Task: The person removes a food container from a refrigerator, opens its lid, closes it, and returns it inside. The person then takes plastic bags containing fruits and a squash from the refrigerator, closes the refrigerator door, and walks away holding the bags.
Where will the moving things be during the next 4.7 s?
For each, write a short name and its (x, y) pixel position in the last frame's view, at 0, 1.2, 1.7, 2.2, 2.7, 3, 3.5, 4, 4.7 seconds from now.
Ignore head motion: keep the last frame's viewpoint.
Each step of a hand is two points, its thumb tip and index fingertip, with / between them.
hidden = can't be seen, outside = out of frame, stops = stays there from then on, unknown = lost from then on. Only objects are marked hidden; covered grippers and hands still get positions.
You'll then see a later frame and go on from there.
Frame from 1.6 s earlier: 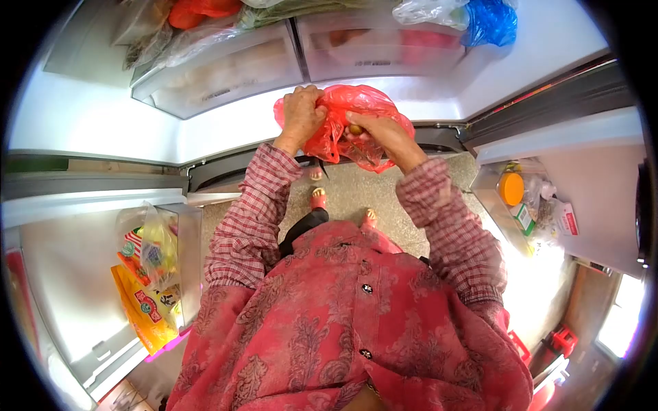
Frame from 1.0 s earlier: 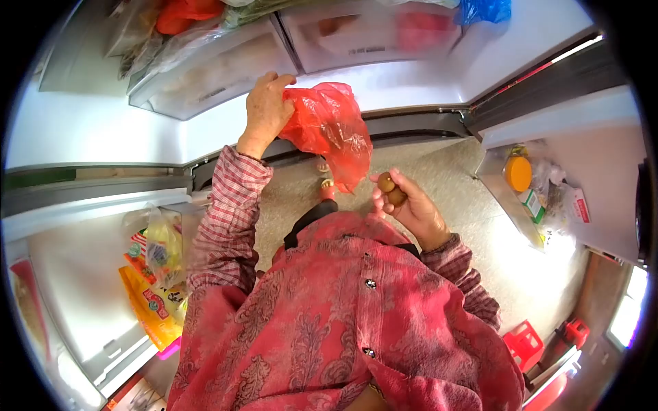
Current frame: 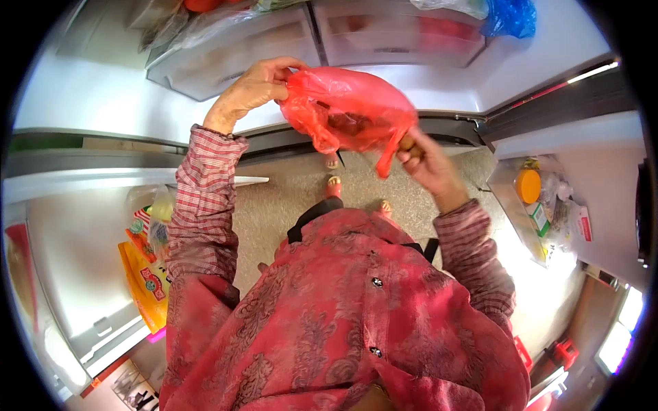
red plastic bag: (347, 111) (369, 135) (385, 155) (406, 161) (381, 178) (417, 144) (498, 3) outside outside
handful of small round brown fruits: (410, 145) (429, 144) (461, 180) (482, 187) (395, 202) (411, 233) (500, 231) (492, 241) (486, 255)
left hand: (287, 95)/(307, 76) (304, 151)/(321, 111) (314, 158)/(334, 113) (334, 172)/(358, 120) (363, 184)/(390, 195) (404, 144)/(416, 138) unknown
right hand: (414, 125)/(399, 132) (432, 125)/(418, 128) (468, 161)/(454, 159) (489, 169)/(472, 164) (398, 176)/(386, 196) (406, 226)/(396, 235) (518, 215)/(495, 198) (510, 231)/(493, 218) (500, 243)/(489, 235)

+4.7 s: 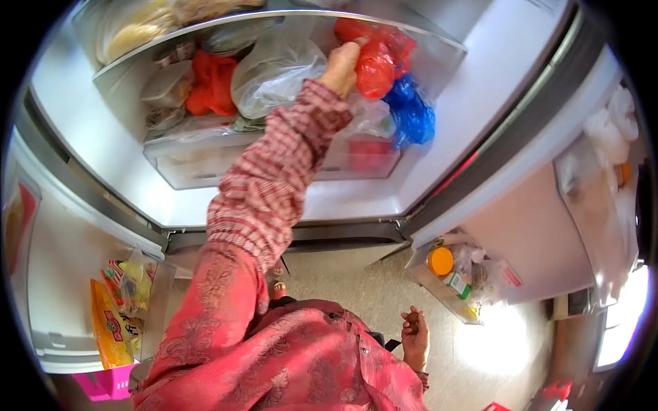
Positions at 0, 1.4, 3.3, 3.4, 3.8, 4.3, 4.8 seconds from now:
red plastic bag: (378, 57) (375, 59) (375, 59) (375, 59) (375, 59) (375, 59) (339, 46)
handful of small round brown fruits: (412, 325) hidden hidden hidden (437, 232) (423, 198) (409, 170)
blue plastic bag: (411, 111) (411, 111) (427, 131) (425, 134) (416, 128) (396, 110) (399, 111)
left hand: (364, 37)/(370, 35) (313, 273)/(310, 269) (443, 186)/(449, 183) (441, 193)/(445, 191) (417, 191)/(429, 185) (402, 168)/(409, 162) (388, 65)/(388, 56)
right hand: (424, 312)/(413, 309) (526, 276)/(529, 273) (415, 350)/(414, 346) (406, 340)/(402, 335) (447, 222)/(446, 207) (407, 138)/(397, 146) (416, 153)/(405, 158)

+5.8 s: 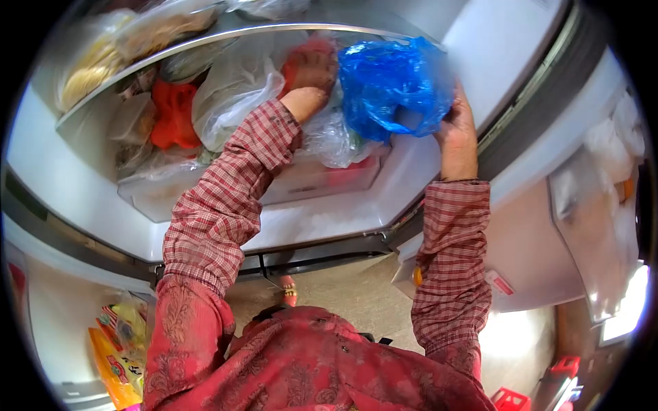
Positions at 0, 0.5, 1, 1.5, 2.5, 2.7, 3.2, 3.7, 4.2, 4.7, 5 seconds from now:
red plastic bag: (305, 58) (299, 59) (314, 45) (322, 62) stops
handful of small round brown fruits: hidden hidden hidden (394, 242) (333, 294) (322, 302) (307, 314) (471, 243) (407, 278) (418, 312) (395, 342)
blue plastic bag: (394, 87) (406, 93) (371, 291) (342, 272) (275, 238) (279, 236) (297, 254) (303, 253) (281, 292) (342, 293) (346, 288)
cut green squash: hidden (381, 142) hidden hidden hidden hidden hidden (284, 286) (260, 310) hidden hidden
left hand: (324, 75)/(328, 61) (334, 92)/(341, 79) (341, 84)/(351, 65) (336, 229)/(339, 197) (267, 180)/(270, 193) (281, 179)/(281, 193) (312, 189)/(301, 186) (266, 206)/(264, 196) (252, 265)/(261, 262) (354, 285)/(361, 279) (337, 300)/(339, 292)
right hand: (452, 70)/(447, 78) (497, 69)/(486, 69) (449, 248)/(427, 262) (402, 219)/(389, 238) (335, 292)/(332, 268) (303, 303)/(300, 276) (308, 292)/(285, 295) (483, 210)/(416, 188) (415, 225)/(331, 214) (443, 268)/(359, 254) (433, 303)/(334, 293)

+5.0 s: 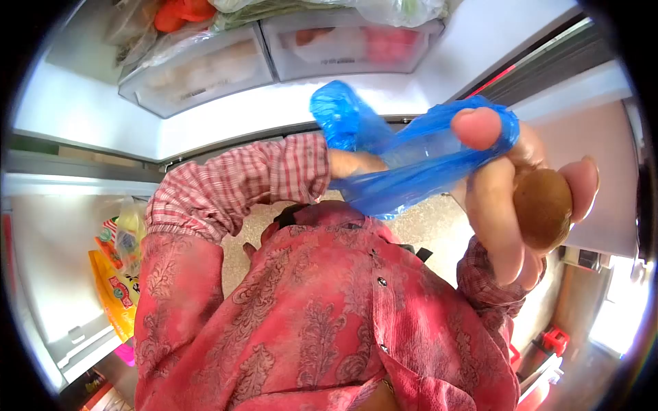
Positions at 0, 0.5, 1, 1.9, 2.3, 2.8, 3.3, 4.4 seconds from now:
handful of small round brown fruits: (542, 208) (512, 218) (466, 124) (388, 150) (378, 151) hidden hidden (491, 32)
blue plastic bag: (401, 159) (354, 175) (340, 128) (264, 134) (229, 123) (260, 91) (303, 109) (257, 116)
cut green squash: hidden hidden (336, 151) (193, 76) (133, 75) (139, 68) (130, 76) outside
left hand: (376, 187)/(378, 179) (376, 201)/(378, 181) (338, 194)/(342, 118) (162, 78)/(194, 47) (107, 79)/(124, 59) (102, 81)/(133, 49) (100, 84)/(114, 66) outside
right hand: (592, 142)/(430, 108) (582, 179)/(390, 135) (482, 105)/(453, 107) (388, 131)/(378, 139) (371, 132)/(367, 137) (385, 104)/(381, 109) (393, 127)/(392, 129) (500, 23)/(482, 20)

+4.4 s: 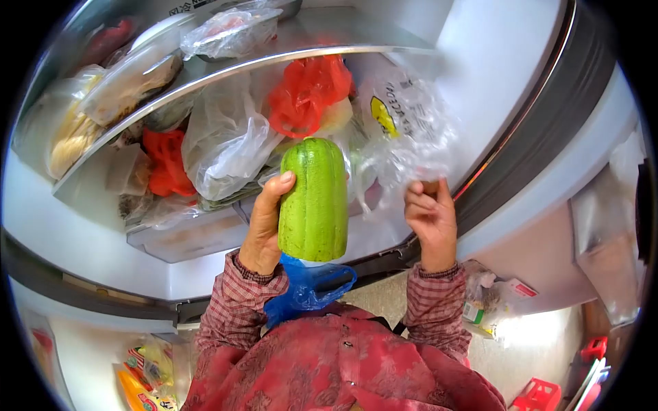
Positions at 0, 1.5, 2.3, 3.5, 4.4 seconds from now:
handful of small round brown fruits: (429, 188) (430, 271) (455, 298) (440, 328) (424, 343)
cut green squash: (313, 200) (320, 290) (361, 338) (318, 250) (367, 304)
clear plastic bag with yellow smiley: (403, 128) (391, 253) (416, 285) (386, 285) (416, 319)
left hand: (283, 171)/(321, 164) (307, 325)/(360, 284) (345, 361)/(403, 347) (263, 235)/(352, 243) (379, 305)/(398, 297)
right hand: (437, 173)/(420, 179) (445, 252)/(428, 251) (450, 286)/(451, 279) (428, 318)/(421, 313) (434, 327)/(419, 325)

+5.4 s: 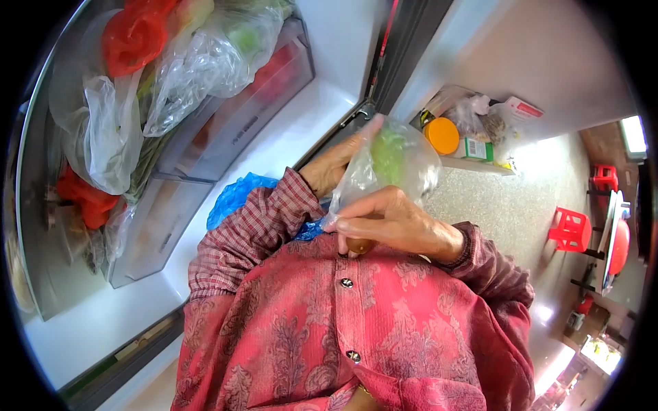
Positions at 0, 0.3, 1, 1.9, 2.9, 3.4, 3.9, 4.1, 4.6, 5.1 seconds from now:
handful of small round brown fruits: (359, 244) (389, 222) (418, 112) (302, 187) (332, 120) (255, 4) (269, 38) (297, 34) (271, 41) (295, 54)
cut green squash: (389, 159) (352, 137) (316, 146) hidden outside outside outside outside outside outside
clear plastic bag with yellow smiley: (386, 170) (353, 143) (326, 136) (269, 162) outside outside outside outside outside outside
left hand: (384, 127)/(400, 137) (334, 115)/(343, 103) (283, 168)/(279, 120) (311, 191)/(321, 190) outside outside (195, 3)/outside (196, 6)/outside (197, 8)/(193, 1) outside
right hand: (344, 225)/(332, 233) (378, 194)/(361, 211) (411, 69)/(378, 82) (274, 144)/(255, 171) (324, 78)/(303, 101) outside (266, 2)/(255, 15) (298, 8)/(294, 13) (272, 17)/(267, 21) (295, 28)/(292, 28)

